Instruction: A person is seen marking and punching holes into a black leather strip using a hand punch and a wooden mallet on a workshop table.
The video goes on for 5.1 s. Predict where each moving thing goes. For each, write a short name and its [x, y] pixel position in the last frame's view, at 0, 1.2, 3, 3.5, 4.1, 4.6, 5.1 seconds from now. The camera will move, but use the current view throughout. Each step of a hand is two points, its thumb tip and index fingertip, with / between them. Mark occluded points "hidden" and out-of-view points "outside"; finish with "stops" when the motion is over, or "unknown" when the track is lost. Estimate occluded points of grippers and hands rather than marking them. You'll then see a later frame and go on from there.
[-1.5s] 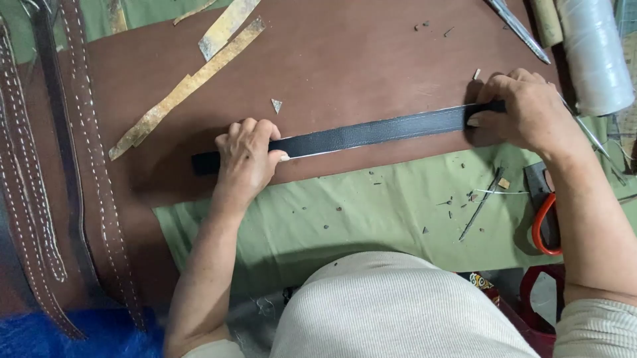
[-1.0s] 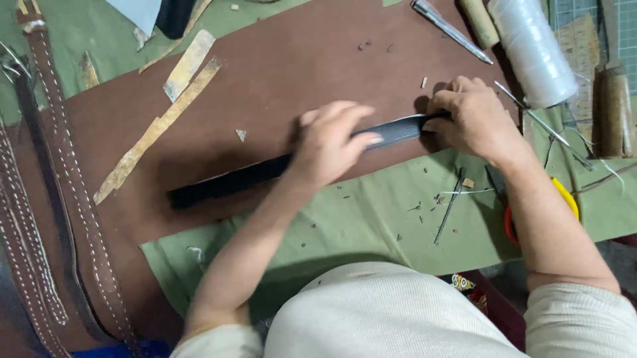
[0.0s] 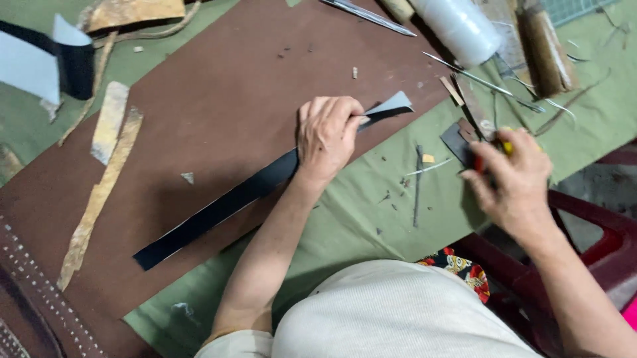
black leather strip: [274, 174] [276, 173] [258, 196] [264, 192] [260, 192] [251, 199] [296, 168]
scissors with orange and yellow handles: [488, 134] [525, 132] stops
left hand: [364, 118]/[356, 119] [369, 126]/[361, 113] [167, 265]/[152, 257] [187, 263]/[168, 250] [216, 242]/[201, 228] [221, 256]/[207, 235] [218, 246]/[204, 234]
right hand: [464, 168]/[475, 142] [393, 104]/[399, 97] unknown

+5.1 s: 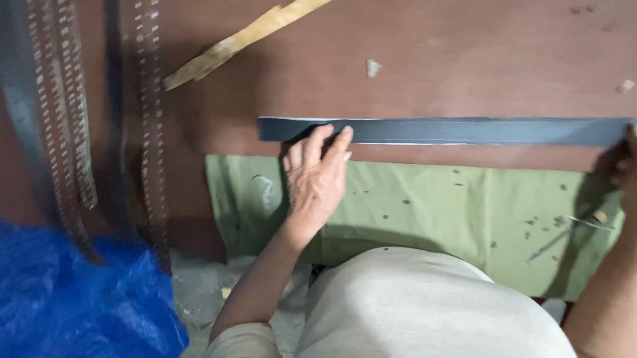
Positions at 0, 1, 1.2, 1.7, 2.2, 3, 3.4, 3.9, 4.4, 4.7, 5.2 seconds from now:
black leather strip: [443, 130] [463, 131] stops
wooden-handled awl: outside outside outside outside outside outside outside outside outside [608, 233] outside
left hand: [346, 152]/[349, 133] [420, 143]/[431, 132] [421, 162]/[430, 157] [430, 206]/[433, 193] [438, 224]/[441, 213] [437, 231]/[442, 223] [426, 224]/[430, 214] [436, 224]/[442, 220] [433, 220]/[441, 216] [449, 225]/[453, 220] [578, 175]/[614, 172]
right hand: [630, 133]/[609, 154] [559, 143]/[570, 123] [636, 174]/outside outside outside outside outside unknown

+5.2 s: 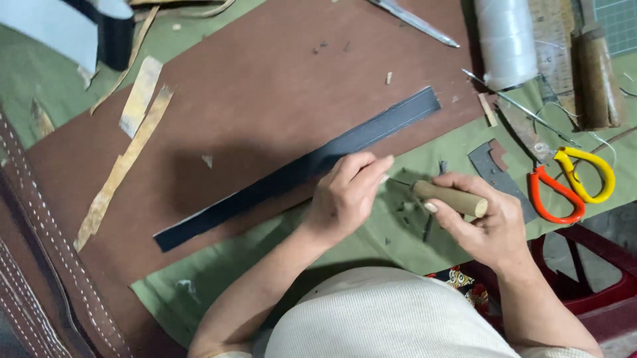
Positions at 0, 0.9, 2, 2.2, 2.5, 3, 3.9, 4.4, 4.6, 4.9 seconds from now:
black leather strip: [301, 171] [301, 173] [303, 172] [302, 171] [299, 172] [299, 172] [313, 159] [293, 169] stops
wooden-handled awl: [443, 196] [503, 105] [492, 96] [491, 88] [489, 51] [502, 85] [445, 91] [409, 92] [412, 88] [410, 82]
left hand: [375, 169]/[388, 159] [396, 136]/[418, 104] [394, 132]/[421, 102] [395, 128]/[421, 100] [397, 127]/[420, 98] [394, 125]/[420, 101] [174, 221]/[173, 214] [178, 238]/[155, 227] [180, 237]/[159, 227] [179, 238]/[160, 230]
right hand: [434, 205]/[443, 182] [492, 128]/[499, 120] [480, 118]/[494, 108] [470, 118]/[484, 101] [461, 90]/[471, 79] [503, 119]/[496, 99] [452, 99]/[457, 82] [429, 101]/[439, 92] [430, 100]/[440, 89] [429, 98]/[438, 84]

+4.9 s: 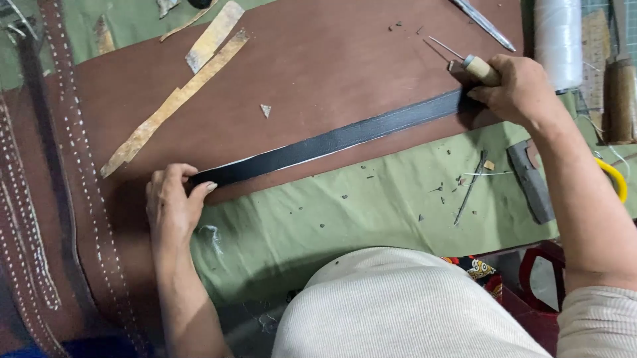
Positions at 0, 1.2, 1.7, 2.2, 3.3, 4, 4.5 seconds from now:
black leather strip: [333, 140] [439, 147] [419, 147] [419, 147] [409, 147] stops
wooden-handled awl: [477, 67] hidden hidden [322, 128] [335, 182] [335, 177] [334, 171]
left hand: [210, 186]/[194, 173] [298, 166]/[299, 156] [302, 164]/[299, 151] [304, 162]/[300, 148] [295, 160]/[295, 149] stops

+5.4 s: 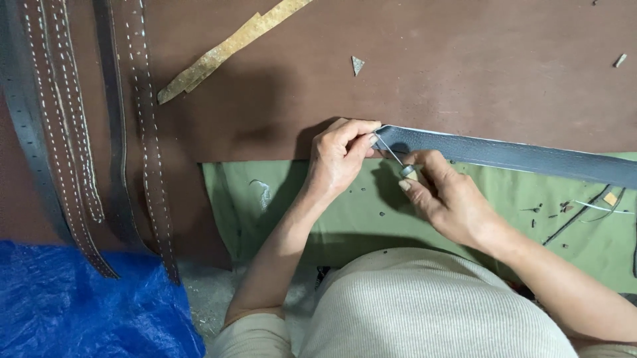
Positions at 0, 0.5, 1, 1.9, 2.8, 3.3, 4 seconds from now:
black leather strip: [527, 157] [527, 159] [524, 160] [528, 163] [515, 158] stops
wooden-handled awl: [411, 176] [420, 189] [422, 185] [422, 185] [453, 227] [472, 217] [500, 225]
left hand: [372, 135]/[379, 122] [366, 134]/[374, 122] [366, 134]/[366, 126] [365, 134]/[366, 127] [353, 129]/[349, 133] [355, 153]/[366, 137] [354, 158]/[371, 136]
right hand: [403, 187]/[401, 163] [394, 158]/[378, 123] [395, 158]/[375, 131] [393, 154]/[373, 128] [448, 232]/[435, 176] [476, 240]/[461, 226] [503, 244]/[491, 220]

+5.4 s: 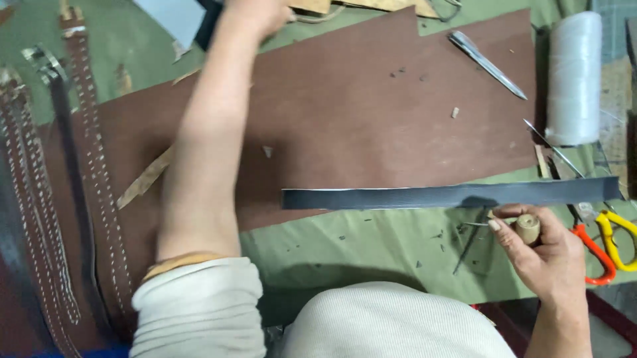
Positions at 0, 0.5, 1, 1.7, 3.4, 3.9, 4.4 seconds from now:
black leather strip: [448, 196] [448, 196] [448, 196] [436, 196] [436, 198] [434, 199] [424, 251]
wooden-handled awl: [522, 228] [525, 221] [522, 225] outside hidden hidden hidden
curved tan leather piece: [353, 5] hidden hidden [337, 129] stops
right hand: [494, 224]/[505, 215] [497, 217]/[509, 207] [497, 223]/[509, 213] [621, 207]/[628, 209] unknown

